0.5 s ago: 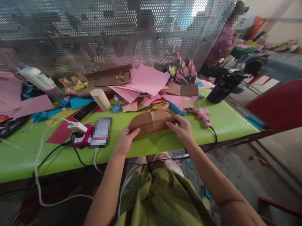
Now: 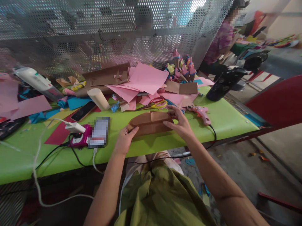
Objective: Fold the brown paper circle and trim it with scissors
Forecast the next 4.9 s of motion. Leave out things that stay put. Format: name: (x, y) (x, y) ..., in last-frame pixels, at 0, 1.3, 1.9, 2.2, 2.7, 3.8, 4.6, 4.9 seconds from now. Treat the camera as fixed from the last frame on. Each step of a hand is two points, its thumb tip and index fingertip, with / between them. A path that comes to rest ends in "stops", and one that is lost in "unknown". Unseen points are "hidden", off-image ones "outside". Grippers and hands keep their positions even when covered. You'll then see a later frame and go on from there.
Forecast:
brown paper circle: (151, 123) (148, 121) (150, 123) (150, 123) (152, 131) (149, 123) (155, 133) (155, 129)
left hand: (141, 127)/(137, 125) (147, 123)/(144, 123) (146, 124)/(145, 125) (144, 125)/(143, 124) (140, 125)/(142, 123) (145, 123)/(144, 123) (147, 129)/(149, 128) (145, 127)/(145, 123)
right hand: (163, 122)/(166, 108) (158, 112)/(160, 118) (155, 119)/(159, 119) (155, 119)/(159, 119) (161, 122)/(159, 120) (156, 119)/(157, 107) (152, 120)/(152, 120) (156, 115)/(158, 116)

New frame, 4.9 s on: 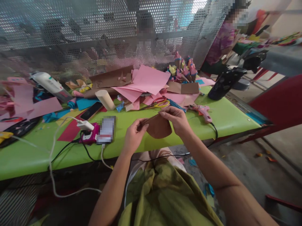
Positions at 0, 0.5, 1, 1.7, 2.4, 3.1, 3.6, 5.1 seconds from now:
brown paper circle: (159, 126) (157, 131) (154, 128) (149, 131) (147, 125) (148, 125) (148, 120) (153, 118)
left hand: (149, 124)/(149, 121) (148, 123)/(149, 124) (150, 124)/(149, 121) (144, 124)/(151, 124) (141, 120)/(142, 119) (143, 119)/(141, 117) (145, 121)/(134, 111) (148, 116)/(150, 116)
right hand: (159, 113)/(161, 114) (155, 118)/(155, 119) (156, 118)/(157, 121) (159, 122)/(160, 119) (166, 115)/(159, 120) (155, 121)/(157, 121) (155, 123)/(155, 115) (153, 111)/(151, 109)

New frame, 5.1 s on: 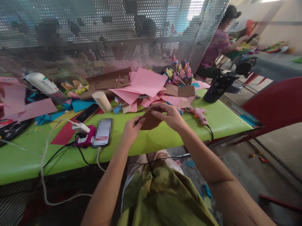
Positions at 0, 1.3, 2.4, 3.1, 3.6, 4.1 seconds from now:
brown paper circle: (151, 120) (150, 126) (154, 131) (154, 131) (156, 131) (148, 122)
left hand: (145, 118)/(148, 118) (141, 121)/(144, 119) (147, 128)/(146, 124) (145, 128)/(141, 130) (146, 128)/(147, 129) (138, 122)/(138, 130)
right hand: (151, 113)/(149, 112) (154, 120)/(159, 120) (156, 116)/(163, 118) (157, 116)/(164, 118) (153, 117)/(160, 119) (151, 124)/(153, 122)

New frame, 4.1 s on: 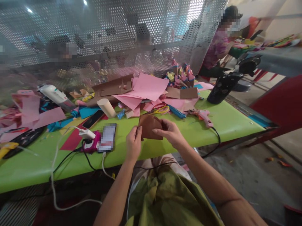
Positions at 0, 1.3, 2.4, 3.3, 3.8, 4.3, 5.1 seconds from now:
brown paper circle: (151, 127) (159, 138) (143, 124) (136, 123) (134, 124) (136, 122) (132, 121)
yellow-handled scissors: (159, 110) (159, 110) (159, 110) (159, 110) (152, 111) (142, 114) (131, 122)
left hand: (141, 127)/(141, 135) (149, 135)/(150, 141) (142, 128)/(142, 128) (133, 127)/(133, 127) (132, 128)/(132, 126) (134, 127)/(135, 126) (136, 127)/(134, 127)
right hand: (153, 128)/(156, 126) (152, 126)/(155, 126) (150, 131)/(156, 130) (161, 110)/(157, 109) (160, 110)/(151, 107) (153, 119)/(154, 114) (149, 124)/(150, 114)

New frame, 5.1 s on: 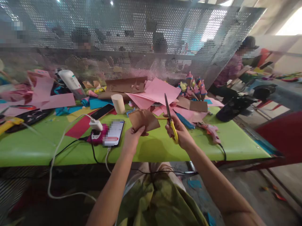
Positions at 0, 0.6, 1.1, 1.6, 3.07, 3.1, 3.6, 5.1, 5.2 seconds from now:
brown paper circle: (143, 121) (140, 116) (141, 116) (142, 117) (143, 120) (143, 120) (148, 122) (151, 128) (151, 128)
yellow-handled scissors: (171, 119) (175, 134) (176, 136) (175, 136) (175, 136) (175, 136) (175, 137) stops
left hand: (148, 126)/(144, 127) (146, 123)/(142, 123) (147, 123)/(143, 122) (146, 124)/(143, 122) (148, 126)/(144, 125) (148, 126)/(145, 125) (151, 129)/(148, 129) (150, 128)/(149, 133) (151, 129)/(150, 134)
right hand: (162, 126)/(163, 117) (165, 140)/(162, 132) (165, 142)/(162, 134) (165, 141)/(162, 135) (167, 142)/(164, 137) (168, 141)/(164, 137) (167, 141)/(164, 138) (168, 146)/(166, 139) (169, 145)/(166, 140)

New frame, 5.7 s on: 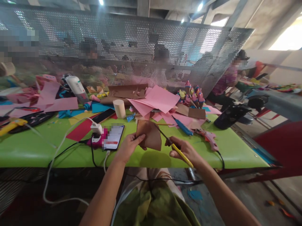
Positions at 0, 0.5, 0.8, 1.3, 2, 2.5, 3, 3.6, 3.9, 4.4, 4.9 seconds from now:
brown paper circle: (149, 135) (151, 140) (152, 143) (152, 149) (152, 154) (154, 146) (159, 146) (156, 151) (157, 155) (156, 156) (153, 145)
yellow-handled scissors: (173, 145) (174, 147) (174, 148) (176, 150) (176, 153) (175, 140) (173, 136) (172, 148) (172, 148) (171, 149) (171, 140)
left hand: (148, 136)/(147, 142) (150, 140)/(148, 145) (151, 143)/(148, 148) (151, 147)/(149, 150) (152, 153)/(151, 154) (155, 146)/(152, 150) (156, 135)/(156, 137) (154, 136)/(154, 140) (156, 137)/(156, 142) (156, 138)/(156, 142) (149, 132)/(149, 134)
right hand: (168, 154)/(166, 148) (170, 156)/(168, 150) (170, 158)/(167, 150) (171, 161)/(169, 154) (170, 163)/(169, 156) (168, 147)/(168, 144) (162, 144)/(165, 137) (170, 157)/(165, 150) (169, 157)/(166, 152) (168, 158)/(167, 153) (166, 145)/(165, 140)

